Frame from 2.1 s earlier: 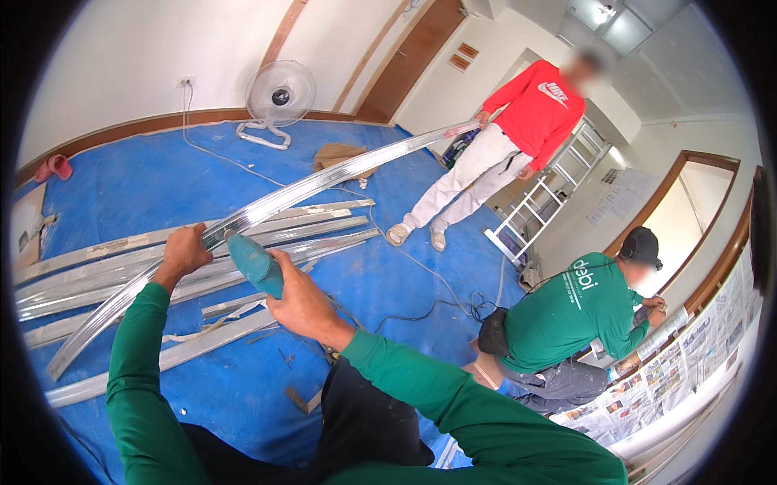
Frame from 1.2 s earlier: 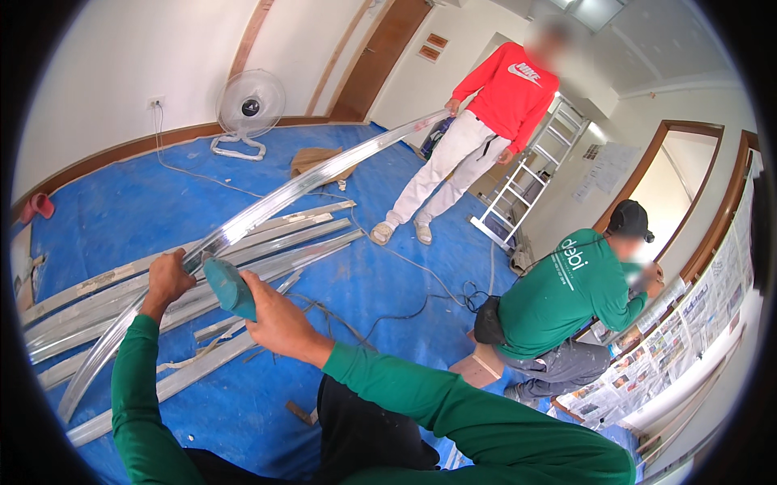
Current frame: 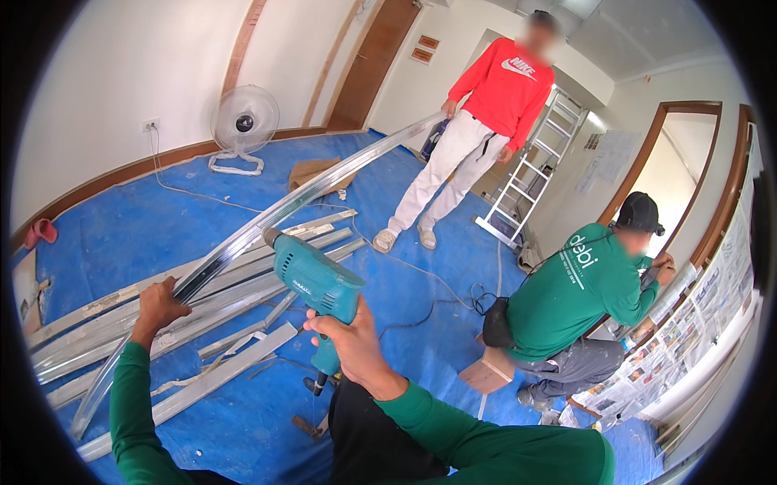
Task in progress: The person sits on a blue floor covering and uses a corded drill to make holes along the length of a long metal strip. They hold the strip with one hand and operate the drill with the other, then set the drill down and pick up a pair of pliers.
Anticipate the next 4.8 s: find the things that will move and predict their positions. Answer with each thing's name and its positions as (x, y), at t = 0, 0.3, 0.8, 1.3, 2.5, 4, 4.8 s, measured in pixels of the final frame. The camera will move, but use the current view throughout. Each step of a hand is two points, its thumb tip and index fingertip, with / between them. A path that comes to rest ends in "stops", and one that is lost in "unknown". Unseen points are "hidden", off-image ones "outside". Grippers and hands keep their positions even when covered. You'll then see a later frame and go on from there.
teal corded drill: (316, 279) (319, 298) (321, 302) (311, 306) (275, 275) (259, 275) (251, 282)
long shiny metal strip: (287, 206) (275, 214) (259, 225) (270, 205) (227, 214) (213, 230) (221, 223)
left hand: (185, 312)/(172, 291) (171, 331)/(160, 319) (112, 400)/(100, 394) (105, 365)/(89, 369) (163, 296)/(151, 288) (167, 308)/(157, 301) (159, 318)/(153, 298)
right hand: (311, 319)/(323, 286) (321, 341)/(328, 309) (324, 347)/(330, 315) (316, 354)/(319, 315) (290, 313)/(290, 275) (273, 309)/(270, 280) (271, 312)/(264, 270)

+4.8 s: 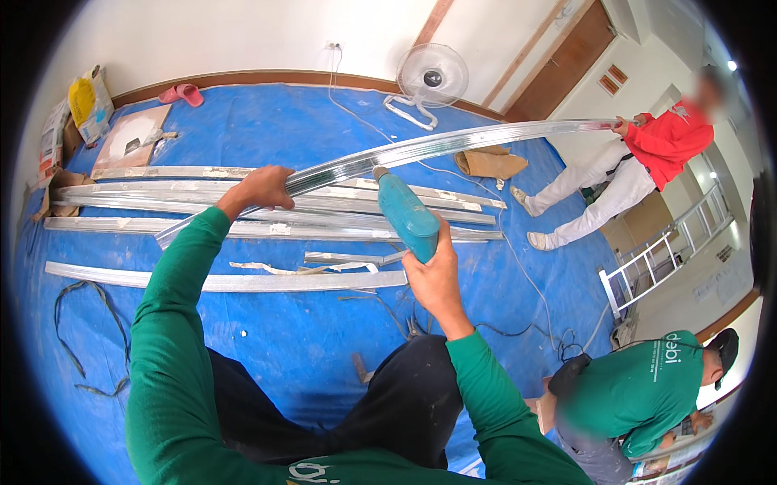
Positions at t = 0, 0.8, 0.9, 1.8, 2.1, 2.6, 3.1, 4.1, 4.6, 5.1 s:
teal corded drill: (407, 216) (401, 205) (400, 207) (397, 200) (383, 213) (375, 227) (368, 225) (357, 229) (347, 233) (347, 231)
long shiny metal strip: (395, 154) (396, 154) (397, 154) (399, 151) (399, 156) (402, 145) (415, 151) (409, 155) (418, 157) (420, 152)
left hand: (290, 206)/(292, 187) (288, 205)/(298, 188) (288, 205)/(298, 189) (287, 201)/(289, 186) (261, 202)/(246, 216) (285, 180)/(275, 187) (327, 173)/(317, 182) (317, 188)/(314, 189) (302, 204)/(301, 186) (300, 188)/(302, 181)
right hand: (411, 251)/(425, 212) (410, 241)/(419, 194) (411, 240)/(418, 194) (402, 234)/(415, 191) (394, 246)/(402, 200) (389, 269)/(397, 216) (382, 265)/(387, 214) (373, 271)/(378, 219) (364, 268)/(368, 218) (362, 269)/(368, 219)

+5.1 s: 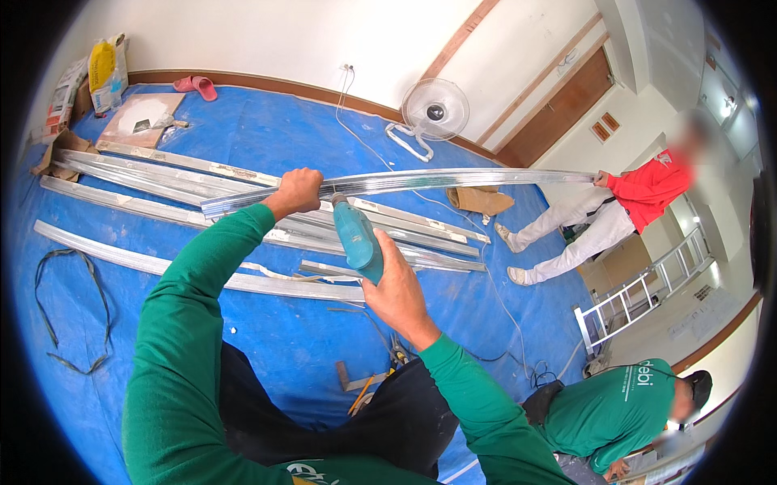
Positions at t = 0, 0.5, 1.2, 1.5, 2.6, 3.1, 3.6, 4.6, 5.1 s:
teal corded drill: (358, 240) (356, 241) (387, 265) (432, 260) (425, 246) (425, 212) (422, 225) (399, 218) (398, 216)
long shiny metal strip: (424, 179) (423, 179) (415, 180) (443, 178) (477, 164) (479, 153) (480, 160) (480, 155) (473, 155)
left hand: (309, 197)/(311, 191) (312, 198)/(312, 191) (300, 212)/(289, 197) (242, 204)/(224, 202) (294, 158)/(284, 167) (285, 139)/(272, 135) (292, 149)/(298, 155) stops
right hand: (368, 276)/(378, 231) (368, 273)/(378, 226) (394, 302)/(409, 255) (429, 295)/(452, 261) (418, 280)/(440, 246) (416, 241)/(438, 214) (415, 256)/(432, 229) (392, 251)/(414, 218) (393, 247)/(413, 218)

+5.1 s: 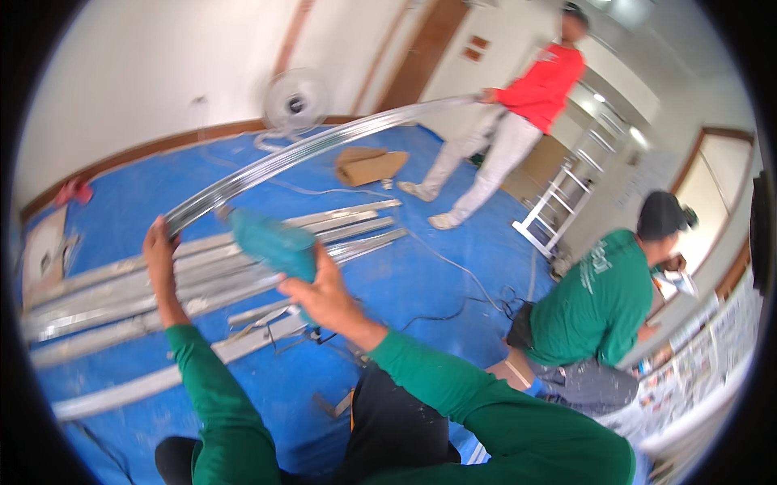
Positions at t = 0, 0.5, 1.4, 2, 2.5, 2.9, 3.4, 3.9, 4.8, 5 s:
teal corded drill: (274, 245) (236, 256) (208, 262) (204, 269) (203, 277) (208, 280) (210, 276) (211, 277) (304, 256) (356, 241)
long shiny metal strip: (335, 136) (300, 146) (298, 151) (307, 153) (314, 153) (329, 150) (336, 148) (337, 154) stops
left hand: (160, 217)/(171, 220) (170, 215)/(177, 218) (171, 220)/(173, 228) (169, 230)/(171, 233) (172, 237)/(174, 239) (175, 241)/(181, 243) (176, 243)/(183, 248) (178, 247)/(186, 255) (180, 241)/(167, 246) (176, 238)/(151, 245)
right hand: (285, 278)/(291, 237) (275, 283)/(278, 248) (249, 286)/(247, 252) (245, 293)/(240, 248) (242, 311)/(232, 255) (245, 314)/(232, 263) (242, 314)/(231, 256) (244, 314)/(231, 260) (319, 296)/(326, 258) (353, 276)/(362, 254)

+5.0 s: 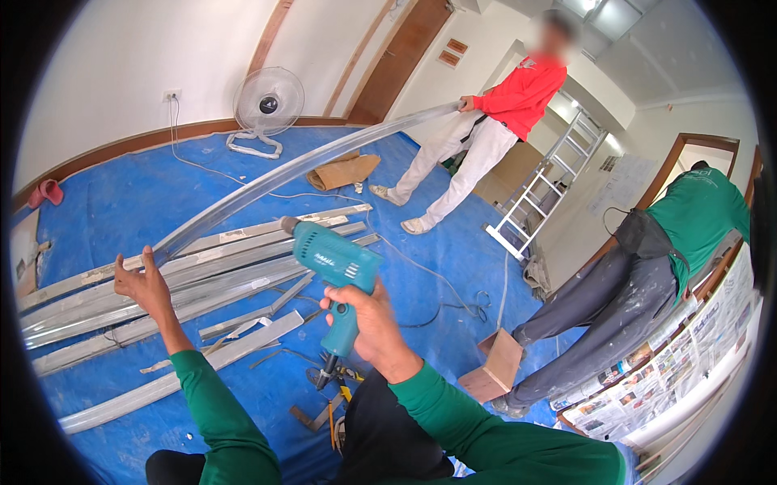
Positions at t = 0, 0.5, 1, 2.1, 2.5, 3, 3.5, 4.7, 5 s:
teal corded drill: (336, 259) (322, 259) (263, 286) (266, 372) (248, 379) stops
long shiny metal strip: (311, 160) (557, 184) stops
yellow and black tin snips: (342, 387) (342, 387) (342, 387) (342, 387) (342, 387) (342, 387) (342, 387) (437, 281) (426, 233)
metal try square: (314, 422) (314, 422) (314, 422) (314, 422) (314, 422) (314, 422) (314, 422) (300, 416) (297, 404)
yellow pencil: (333, 426) (333, 426) (333, 426) (333, 426) (333, 426) (319, 423) (307, 421) (301, 409) hidden
left hand: (143, 247)/(118, 254) (289, 222)/(278, 220) (252, 245)/(250, 247) (305, 372)/(297, 349) (286, 380)/(281, 358) (350, 404)/(347, 399) (344, 412)/(339, 408) (341, 407)/(333, 401) (341, 393)/(336, 394)
right hand: (329, 292)/(338, 267) (318, 299)/(335, 265) (292, 351)/(292, 311) (308, 399)/(292, 372) (302, 390)/(285, 363) (303, 379)/(289, 353) (358, 382)/(356, 381) (445, 286)/(442, 307) (436, 231)/(414, 205)

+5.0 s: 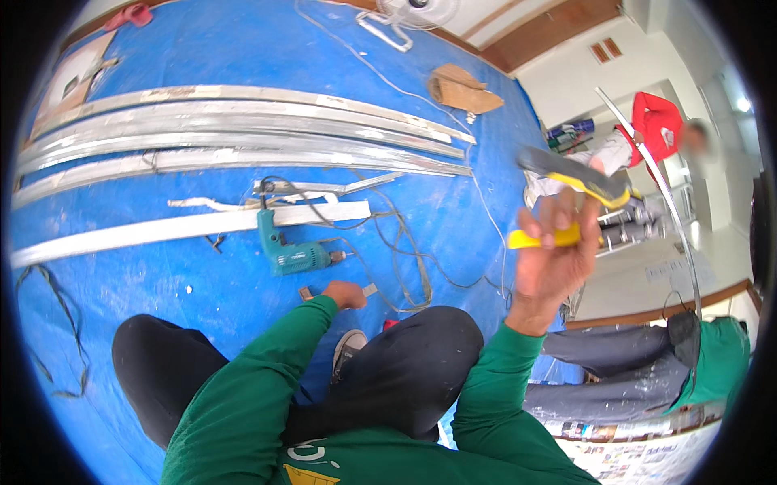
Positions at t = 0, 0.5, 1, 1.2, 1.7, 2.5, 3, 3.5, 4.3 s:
yellow and black tin snips: (601, 213) (417, 166) (360, 162) (309, 182) (398, 258) (404, 319) (446, 401) outside (592, 393)
metal try square: (318, 297) (325, 258) (338, 197) (311, 192) (251, 257) outside (217, 464) hidden hidden
red tape measure: (390, 325) (390, 325) (390, 325) (390, 325) (390, 325) (385, 325) (416, 416) outside (562, 413)
left hand: (364, 304)/(357, 301) (356, 214)/(366, 221) (315, 138)/(334, 150) (294, 122)/(311, 139) (255, 209)/(257, 233) outside (233, 455)/(220, 459) (242, 388)/(213, 374) (443, 208)/(428, 216)
right hand: (596, 215)/(585, 175) (413, 208)/(355, 135) (380, 246)/(330, 165) (340, 263)/(296, 191) (351, 298)/(346, 282) (376, 324)/(398, 335) (407, 414)/(421, 420) outside (561, 412)/(546, 428)

